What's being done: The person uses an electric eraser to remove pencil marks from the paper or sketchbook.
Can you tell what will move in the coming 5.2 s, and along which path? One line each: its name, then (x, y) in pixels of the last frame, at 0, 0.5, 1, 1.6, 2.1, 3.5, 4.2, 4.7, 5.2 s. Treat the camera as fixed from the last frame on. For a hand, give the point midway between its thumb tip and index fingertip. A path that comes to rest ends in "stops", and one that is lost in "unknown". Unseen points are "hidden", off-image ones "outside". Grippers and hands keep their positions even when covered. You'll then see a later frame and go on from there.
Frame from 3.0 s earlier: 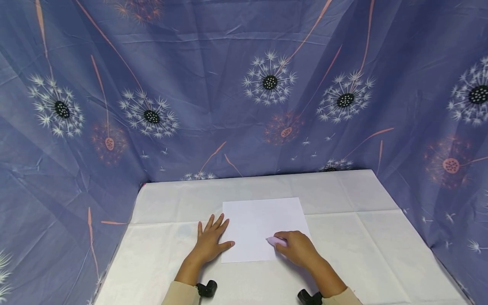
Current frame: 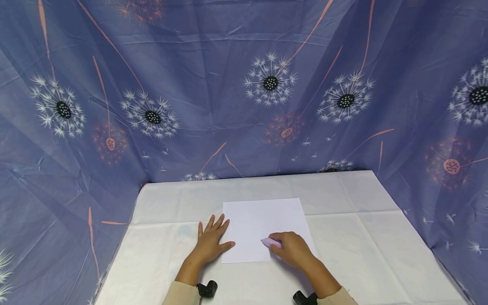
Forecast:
right hand: (274, 244) (273, 245) (272, 245) (272, 245) (270, 244) (276, 239) (278, 239) (277, 239) (281, 237)

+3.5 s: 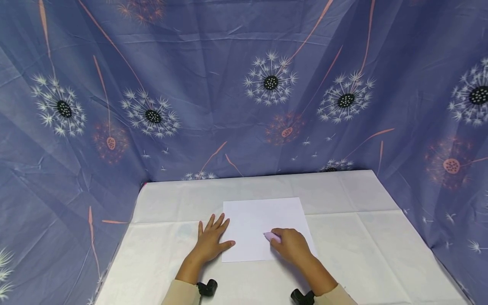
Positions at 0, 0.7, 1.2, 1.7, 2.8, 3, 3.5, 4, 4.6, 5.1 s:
lilac electric eraser: (273, 238) (275, 237) (274, 238) (278, 236) (284, 234) (284, 234) (279, 235) (285, 233) (289, 231) (289, 231)
right hand: (276, 238) (278, 238) (277, 238) (281, 236) (286, 234) (286, 234) (282, 236) (288, 232) (293, 231) (292, 231)

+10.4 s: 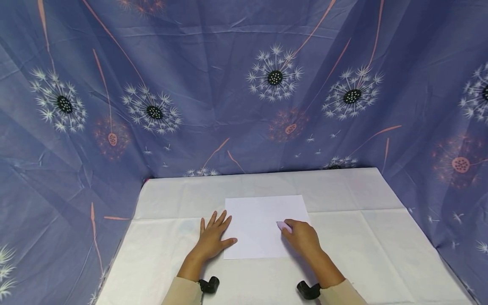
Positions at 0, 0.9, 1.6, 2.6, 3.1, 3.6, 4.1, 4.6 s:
lilac electric eraser: (284, 227) (283, 226) (281, 227) (275, 227) (277, 227) (273, 228) (281, 227) (277, 228)
right hand: (290, 226) (288, 225) (285, 226) (280, 227) (281, 227) (278, 228) (286, 227) (281, 227)

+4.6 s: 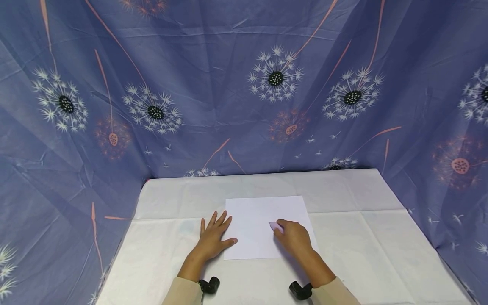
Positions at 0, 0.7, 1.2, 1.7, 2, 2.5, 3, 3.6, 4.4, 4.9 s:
lilac electric eraser: (277, 228) (277, 227) (280, 227) (279, 227) (278, 227) (273, 228) (271, 229) (270, 228) (274, 228) (267, 229)

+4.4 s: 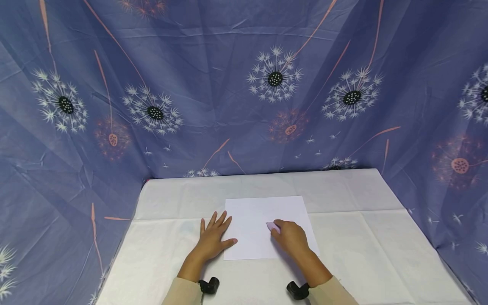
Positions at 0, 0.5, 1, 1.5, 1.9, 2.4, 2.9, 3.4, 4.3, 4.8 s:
lilac electric eraser: (274, 228) (266, 229) (269, 229) (271, 228) (269, 229) (269, 229) (268, 229) (267, 230) stops
right hand: (278, 227) (272, 229) (273, 228) (276, 228) (274, 228) (275, 228) (273, 229) (271, 229) stops

